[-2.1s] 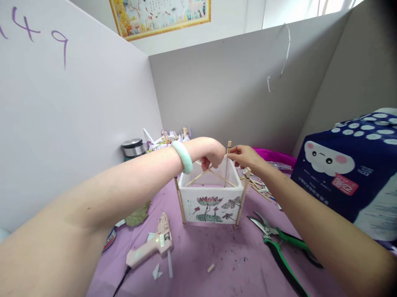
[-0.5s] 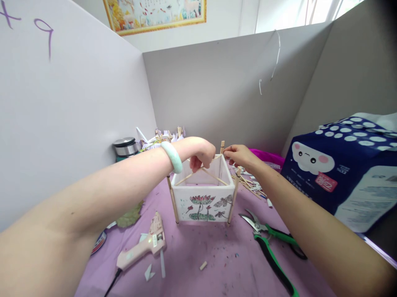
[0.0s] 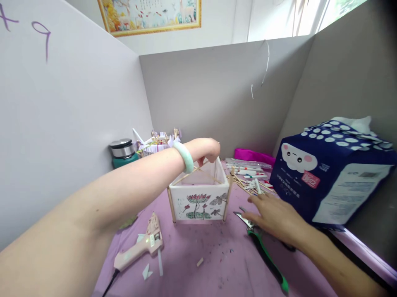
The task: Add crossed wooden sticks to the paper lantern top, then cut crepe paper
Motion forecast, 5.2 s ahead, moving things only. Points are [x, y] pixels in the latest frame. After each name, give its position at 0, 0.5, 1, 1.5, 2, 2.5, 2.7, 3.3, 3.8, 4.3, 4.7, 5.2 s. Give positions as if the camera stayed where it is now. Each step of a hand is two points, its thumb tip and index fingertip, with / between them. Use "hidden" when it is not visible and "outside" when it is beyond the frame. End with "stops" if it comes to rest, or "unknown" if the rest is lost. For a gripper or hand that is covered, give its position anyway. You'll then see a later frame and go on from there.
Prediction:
wooden stick: [194, 171] [206, 167] [230, 160] [217, 241] [216, 249] [215, 253] [214, 253] [214, 252] [192, 244] [174, 216] [169, 221] [172, 223]
green-handled pruning shears: [257, 236] [263, 240] [307, 239] [287, 276] [275, 292] [275, 296] [272, 294] [276, 286] [288, 277] outside outside outside
right hand: [245, 211]/[249, 206] [257, 248]/[254, 223] [293, 233]/[276, 215] [270, 270]/[255, 231] [269, 295]/[254, 244] outside/[251, 245] outside/[249, 245] [263, 293]/[250, 257] [270, 272]/[256, 246] outside/[225, 284] outside/[219, 275] outside/[219, 271]

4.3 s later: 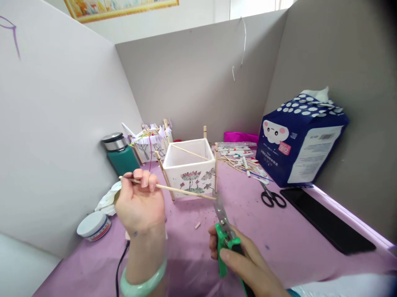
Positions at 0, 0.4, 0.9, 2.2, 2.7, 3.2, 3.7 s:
wooden stick: [169, 188] [165, 191] [167, 191] [184, 142] [185, 141] [187, 147] hidden
green-handled pruning shears: [226, 239] [224, 236] [225, 233] [248, 209] stops
left hand: [125, 175]/[128, 178] [123, 182]/[126, 183] [123, 186]/[128, 188] [200, 124]/[205, 124] [202, 129]/[208, 127] [204, 138]/[204, 139] [203, 144]/[203, 143]
right hand: [224, 246]/[214, 230] [218, 238]/[209, 226] [217, 234]/[209, 223] [216, 156]/[215, 152] [212, 156]/[212, 156] [211, 155]/[211, 157] [208, 140]/[209, 141]

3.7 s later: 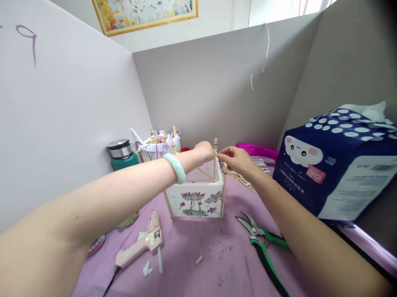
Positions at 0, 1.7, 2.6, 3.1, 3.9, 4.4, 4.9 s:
right hand: [218, 156]/[220, 156] [214, 159]/[216, 156] [225, 212]/[225, 211] [226, 204]/[225, 203] [228, 200]/[227, 202] [227, 204]/[228, 208] [228, 204]/[228, 208]

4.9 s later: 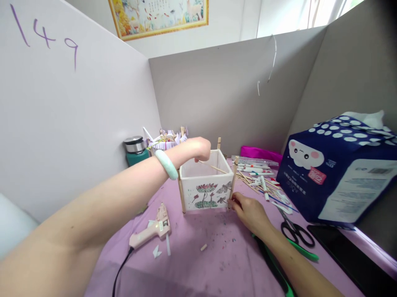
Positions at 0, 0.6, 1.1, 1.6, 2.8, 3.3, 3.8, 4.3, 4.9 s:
wooden stick: [196, 160] [137, 206] [126, 246] [166, 245] [176, 241] [175, 241] [176, 242] [178, 245] [178, 250]
pink hot glue gun: [154, 228] [154, 228] [155, 227] [232, 244] [244, 255] [243, 254] [244, 254] [245, 254] [241, 255]
left hand: [205, 156]/[209, 157] [135, 210]/[137, 211] [141, 249]/[141, 244] [165, 251]/[177, 244] [173, 249]/[183, 229] [172, 248]/[183, 228] [173, 249]/[183, 229] [177, 251]/[185, 233] [181, 250]/[189, 237]
right hand: [231, 200]/[231, 203] [233, 211]/[233, 206] [191, 263]/[189, 267] [211, 253]/[211, 230] [225, 260]/[218, 265] [224, 260]/[219, 270] [224, 259]/[219, 271] [223, 258]/[219, 270] [220, 260]/[217, 272]

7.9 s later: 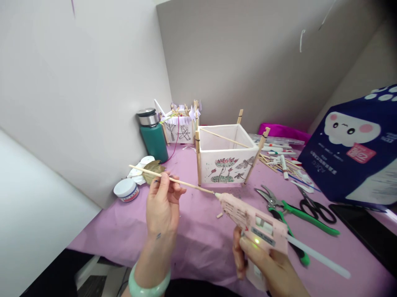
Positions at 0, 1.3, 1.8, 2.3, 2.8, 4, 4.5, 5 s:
wooden stick: [171, 179] [197, 54] [232, 106] [230, 119] [228, 123] [222, 134] stops
pink hot glue gun: [258, 229] [172, 194] [179, 190] stops
left hand: [170, 174]/[168, 175] [209, 65]/[212, 71] [238, 107]/[235, 113] [232, 124]/[228, 128] [231, 129]/[227, 133] [226, 135]/[231, 135] [229, 133]/[225, 138] [229, 132]/[236, 126]
right hand: [240, 234]/[234, 257] [174, 205]/[183, 192] [281, 130]/[276, 135] [257, 131]/[260, 142] [258, 131]/[265, 146] [248, 115]/[246, 118] [241, 109]/[238, 113] [241, 109]/[238, 114]

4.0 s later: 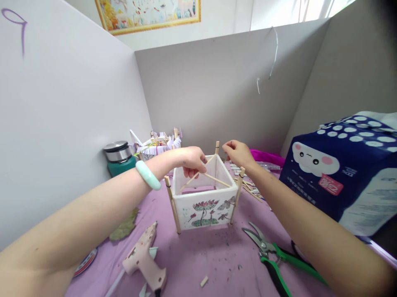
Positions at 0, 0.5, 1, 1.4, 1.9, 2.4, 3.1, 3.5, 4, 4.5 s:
wooden stick: [198, 172] [198, 172] [199, 172] [198, 172] [197, 174] [197, 174] [196, 176] [196, 176] [196, 176] [183, 189]
left hand: [203, 173]/[209, 169] [206, 171]/[203, 174] [207, 167]/[214, 158] [205, 165]/[213, 158] [204, 169]/[213, 162] [206, 169]/[214, 162] [169, 147]/[174, 146] [174, 207]/[175, 193] [174, 201]/[174, 180] [174, 202]/[173, 191]
right hand: [225, 147]/[223, 149] [217, 142]/[215, 144] [217, 142]/[215, 145] [218, 142]/[215, 145] [217, 142]/[215, 145] [217, 142]/[216, 146] [218, 149]/[216, 154] [223, 150]/[221, 153] [204, 159]/[203, 163] [185, 185]/[183, 192]

